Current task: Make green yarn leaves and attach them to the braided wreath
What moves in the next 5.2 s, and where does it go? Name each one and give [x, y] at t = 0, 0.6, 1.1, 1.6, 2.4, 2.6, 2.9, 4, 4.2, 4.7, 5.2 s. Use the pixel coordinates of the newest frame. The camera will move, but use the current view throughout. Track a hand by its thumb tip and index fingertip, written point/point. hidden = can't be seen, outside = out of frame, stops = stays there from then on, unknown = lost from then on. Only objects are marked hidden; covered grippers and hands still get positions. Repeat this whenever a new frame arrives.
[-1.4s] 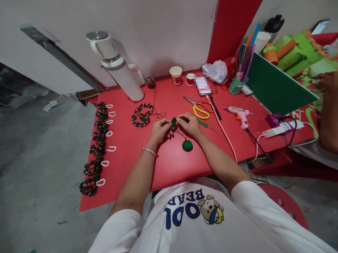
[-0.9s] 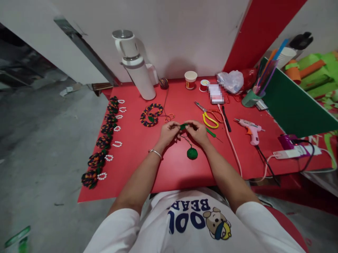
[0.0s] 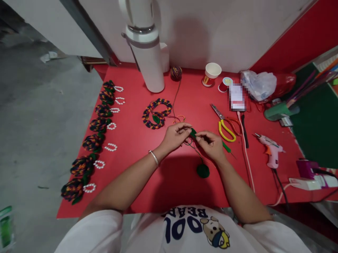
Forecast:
left hand: [194, 130]/[192, 128] [196, 132]/[193, 130] [195, 135]/[194, 131] [196, 135]/[195, 132] [195, 137]/[196, 131] [194, 139]/[197, 131] [194, 135]/[196, 132] [191, 135]/[197, 131] stops

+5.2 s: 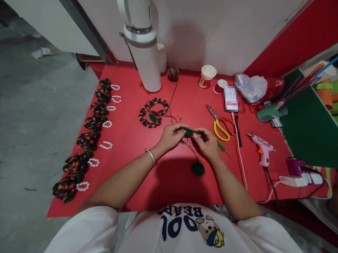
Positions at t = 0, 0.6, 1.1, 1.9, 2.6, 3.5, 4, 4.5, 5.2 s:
green yarn leaf: [189, 132] [188, 132] [186, 133] [192, 144] [185, 138] [180, 135] stops
left hand: [187, 132]/[189, 129] [187, 131]/[188, 127] [185, 133]/[188, 131] [191, 144]/[195, 143] [186, 140]/[182, 134] [184, 135]/[177, 134] [182, 134]/[174, 134] [183, 134]/[178, 132] [184, 133]/[178, 132]
right hand: [193, 134]/[193, 132] [200, 130]/[198, 130] [200, 133]/[197, 131] [204, 135]/[204, 132] [201, 136]/[201, 135] [195, 142]/[193, 140] [195, 142]/[195, 140] [192, 144]/[187, 141] [192, 143]/[187, 140]

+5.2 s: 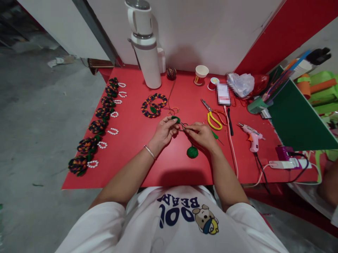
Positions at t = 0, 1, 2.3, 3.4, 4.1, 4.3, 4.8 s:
right hand: [187, 130]/[183, 127] [187, 130]/[183, 128] [187, 134]/[183, 135] [185, 133]/[182, 134] stops

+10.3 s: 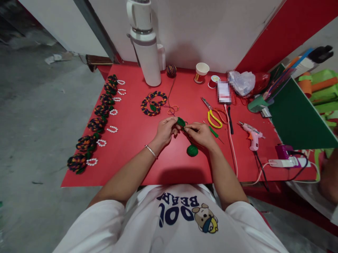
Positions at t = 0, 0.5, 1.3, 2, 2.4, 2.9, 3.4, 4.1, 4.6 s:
green yarn leaf: [181, 122] [181, 123] [180, 122] [180, 121] [182, 122] [189, 131] [189, 135] stops
left hand: [179, 119]/[179, 121] [179, 119]/[179, 123] [178, 119]/[179, 122] [182, 120]/[180, 124] [185, 122]/[181, 125] [192, 132]/[187, 130] [194, 135]/[187, 134] stops
right hand: [186, 129]/[182, 131] [185, 129]/[183, 132] [185, 129]/[183, 126] [183, 127]/[183, 127] [185, 128]/[185, 132] [189, 125]/[189, 127] [194, 120]/[195, 122] [196, 116]/[197, 121] [199, 112]/[199, 117]

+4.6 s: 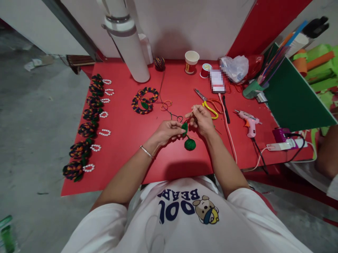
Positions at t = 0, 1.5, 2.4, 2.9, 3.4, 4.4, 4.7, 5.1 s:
green yarn leaf: [184, 129] [186, 129] [184, 129] [179, 122] [177, 120] [175, 119] [176, 122] [181, 130]
thin metal needle: [193, 107] [194, 102] [187, 104] [180, 112] [179, 112] [176, 111] [177, 111] hidden
left hand: [188, 131]/[183, 129] [188, 130]/[186, 129] [186, 125]/[182, 124] [179, 117]/[175, 119] [178, 117]/[175, 120] [175, 113]/[173, 117] [175, 113]/[173, 118] [183, 121]/[182, 125]
right hand: [192, 105]/[193, 110] [193, 103]/[193, 109] [187, 109]/[186, 112] [179, 124]/[182, 129] [179, 120]/[180, 128] [176, 122]/[176, 124] [182, 115]/[182, 125] [178, 115]/[181, 127]

